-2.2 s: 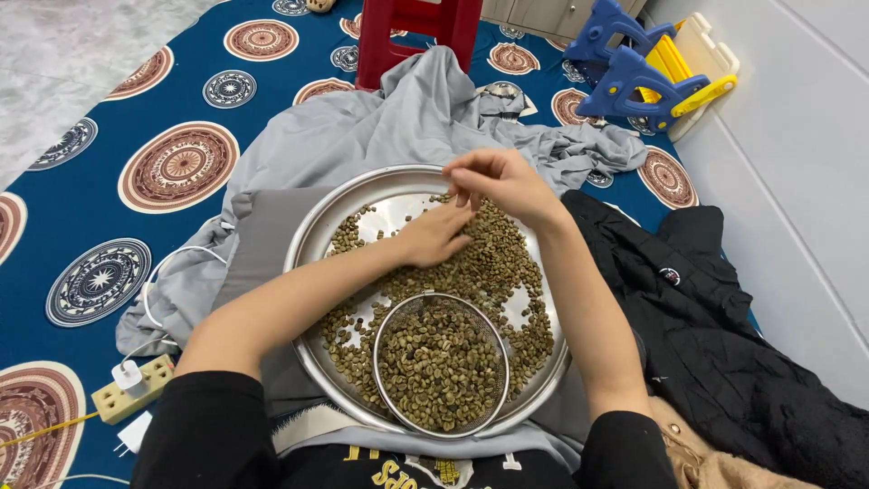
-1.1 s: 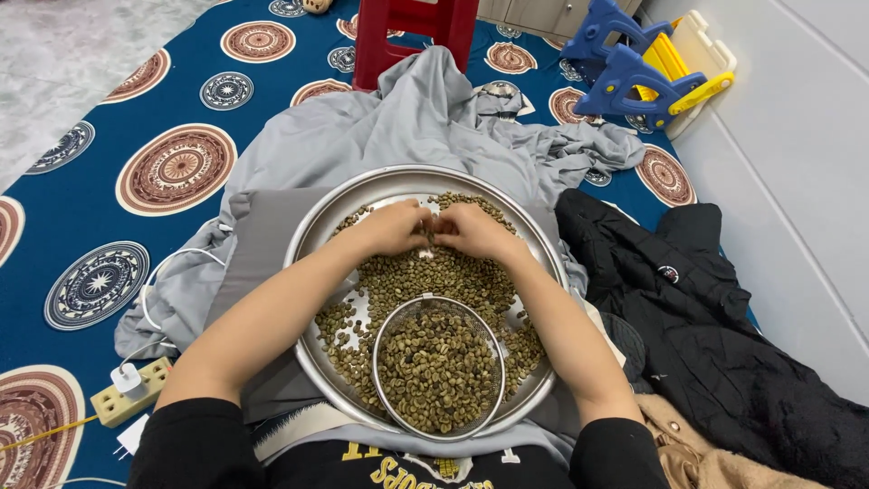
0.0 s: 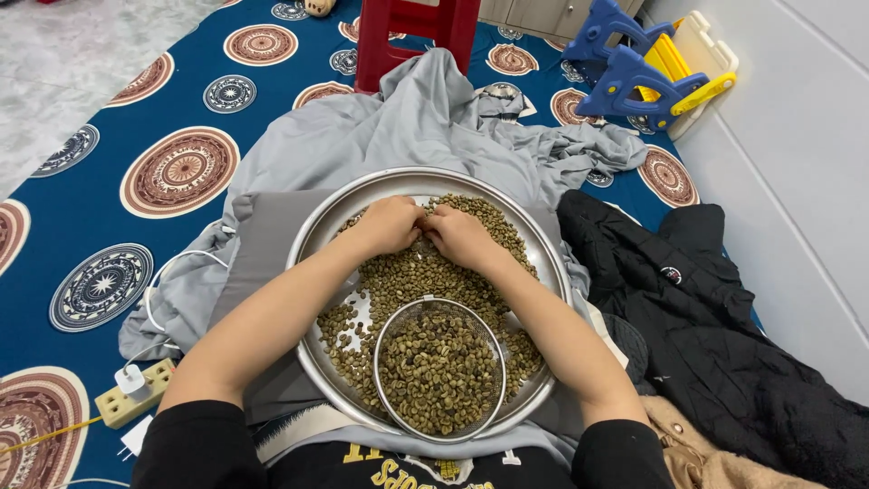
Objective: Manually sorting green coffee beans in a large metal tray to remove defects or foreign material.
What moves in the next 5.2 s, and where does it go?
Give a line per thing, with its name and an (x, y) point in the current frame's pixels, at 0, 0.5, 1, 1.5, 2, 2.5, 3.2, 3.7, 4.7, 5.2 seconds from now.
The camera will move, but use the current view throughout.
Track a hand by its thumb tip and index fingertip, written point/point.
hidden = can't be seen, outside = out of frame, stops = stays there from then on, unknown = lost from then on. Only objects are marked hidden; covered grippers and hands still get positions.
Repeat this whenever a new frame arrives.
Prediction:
left hand: (413, 229)/(414, 229) (415, 228)/(415, 231) (408, 203)/(408, 200) (398, 221)/(400, 220) (405, 218)/(406, 217) (405, 186)/(407, 193) (389, 211)/(392, 215) (392, 216)/(390, 214) (391, 218)/(390, 220) (395, 203)/(390, 209)
right hand: (431, 231)/(430, 231) (432, 232)/(435, 230) (444, 210)/(443, 207) (439, 209)/(427, 211) (422, 228)/(423, 228) (442, 201)/(439, 206) (420, 226)/(420, 223) (442, 202)/(436, 202) (417, 226)/(404, 216) (404, 229)/(396, 225)

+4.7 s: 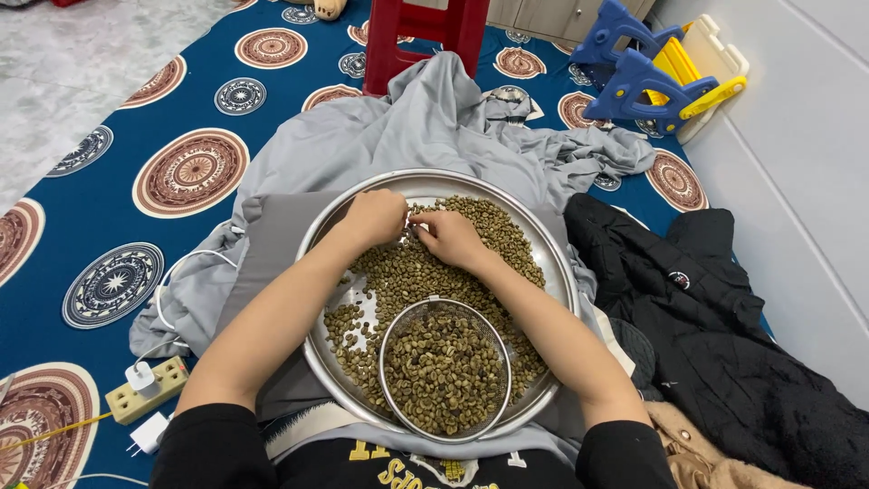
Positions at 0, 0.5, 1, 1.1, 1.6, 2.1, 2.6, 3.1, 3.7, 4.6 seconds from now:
left hand: (396, 219)/(396, 221) (401, 204)/(396, 210) (397, 198)/(401, 211) (400, 207)/(399, 214) (402, 216)/(404, 216) (400, 217)/(397, 217) (417, 213)/(407, 213) (425, 232)/(432, 233) (422, 235)/(418, 234) (429, 241)/(435, 242)
right hand: (422, 228)/(410, 217) (410, 230)/(401, 226) (420, 235)/(417, 236) (424, 237)/(420, 238) (429, 230)/(427, 228) (460, 191)/(456, 193) (478, 187)/(468, 182) (450, 245)/(449, 241) (438, 229)/(436, 230) (451, 251)/(445, 243)

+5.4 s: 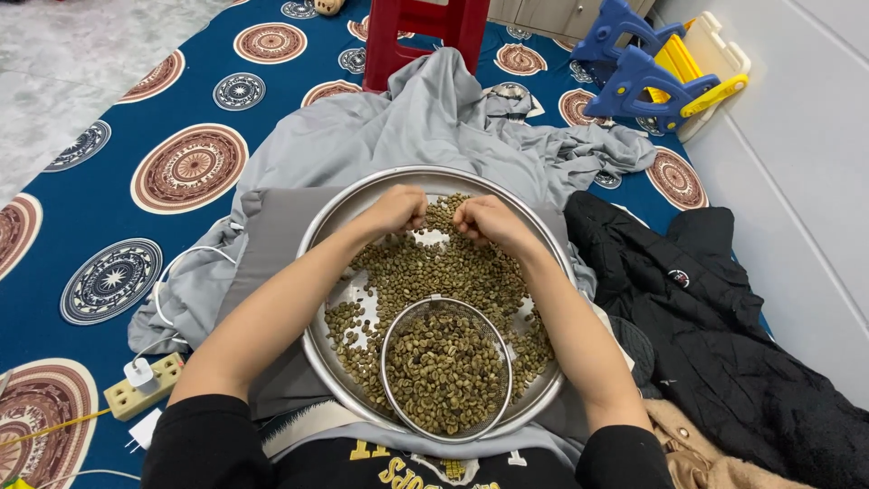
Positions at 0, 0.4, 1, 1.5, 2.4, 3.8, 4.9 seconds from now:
left hand: (421, 206)/(421, 217) (430, 222)/(430, 230) (429, 223)/(429, 234) (425, 242)/(426, 239) (434, 233)/(428, 236) (433, 199)/(435, 206) (429, 214)/(436, 217)
right hand: (467, 217)/(457, 225) (451, 242)/(448, 243) (460, 218)/(450, 226) (450, 245)/(448, 243) (465, 207)/(459, 207) (474, 210)/(464, 212) (465, 206)/(464, 208)

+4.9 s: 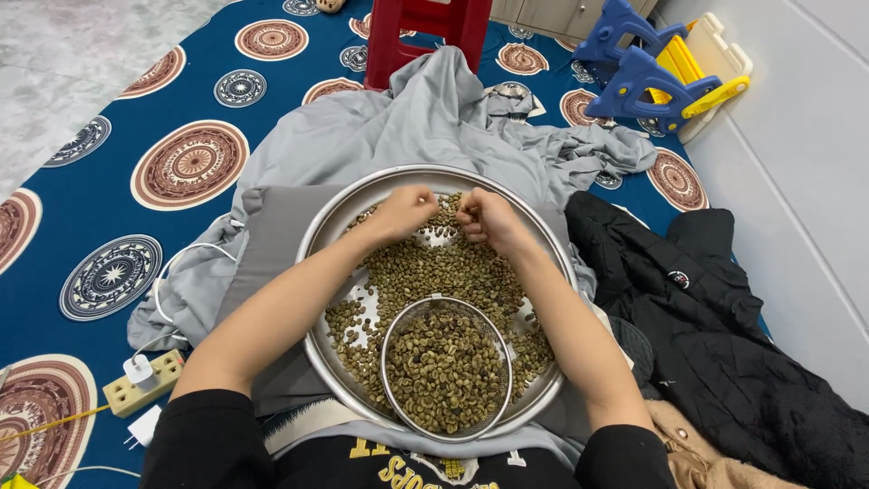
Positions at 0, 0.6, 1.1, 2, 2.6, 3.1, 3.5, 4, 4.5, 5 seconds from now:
left hand: (429, 212)/(436, 216) (430, 227)/(437, 226) (429, 230)/(438, 226) (418, 212)/(426, 213) (418, 217)/(429, 217) (418, 213)/(425, 213) (418, 212)/(422, 210) (418, 212)/(422, 210) (424, 225)/(429, 232) (424, 229)/(429, 233)
right hand: (465, 204)/(464, 206) (459, 230)/(456, 230) (452, 223)/(455, 222) (453, 228)/(447, 227) (457, 219)/(449, 215) (445, 220)/(435, 214) (444, 215)/(440, 214) (448, 212)/(448, 215) (455, 208)/(451, 214) (453, 228)/(450, 236)

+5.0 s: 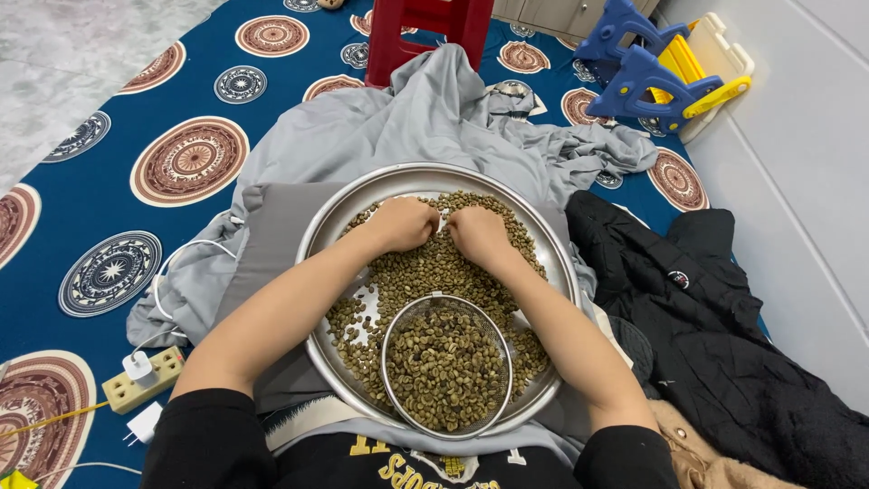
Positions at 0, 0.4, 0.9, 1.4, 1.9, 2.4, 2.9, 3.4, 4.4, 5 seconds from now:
left hand: (426, 226)/(431, 231) (433, 228)/(436, 228) (439, 224)/(440, 223) (421, 191)/(426, 197) (429, 200)/(426, 206) (426, 198)/(423, 205) (428, 216)/(436, 219) (423, 221)/(428, 223) (428, 222)/(429, 218) (415, 179)/(416, 184)
right hand: (455, 226)/(452, 234) (454, 207)/(453, 214) (479, 188)/(474, 190) (451, 219)/(441, 215) (448, 226)/(445, 226) (445, 221)/(446, 224) (475, 195)/(470, 189) (447, 216)/(434, 211) (465, 192)/(464, 191) (452, 201)/(441, 195)

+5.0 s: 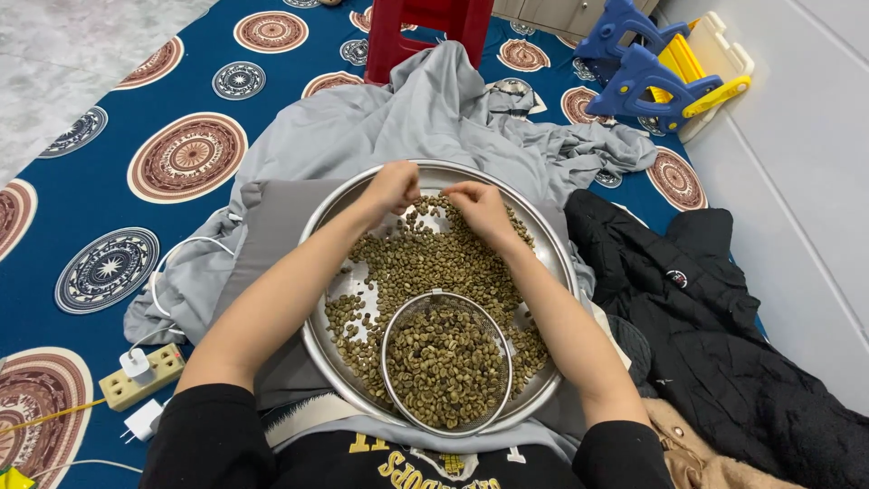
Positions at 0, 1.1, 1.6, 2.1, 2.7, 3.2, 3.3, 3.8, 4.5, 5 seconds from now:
left hand: (416, 178)/(416, 183) (415, 210)/(418, 211) (414, 210)/(417, 212) (417, 211)/(416, 208) (427, 208)/(421, 214) (423, 198)/(421, 206) (416, 187)/(419, 189) (417, 206)/(417, 203) (420, 213)/(410, 201) (421, 210)/(424, 205)
right hand: (453, 200)/(442, 194) (436, 210)/(437, 207) (444, 202)/(439, 198) (436, 214)/(428, 211) (437, 216)/(433, 210) (439, 207)/(438, 209) (451, 191)/(447, 200) (461, 208)/(461, 199) (446, 216)/(449, 213) (446, 215)/(444, 215)

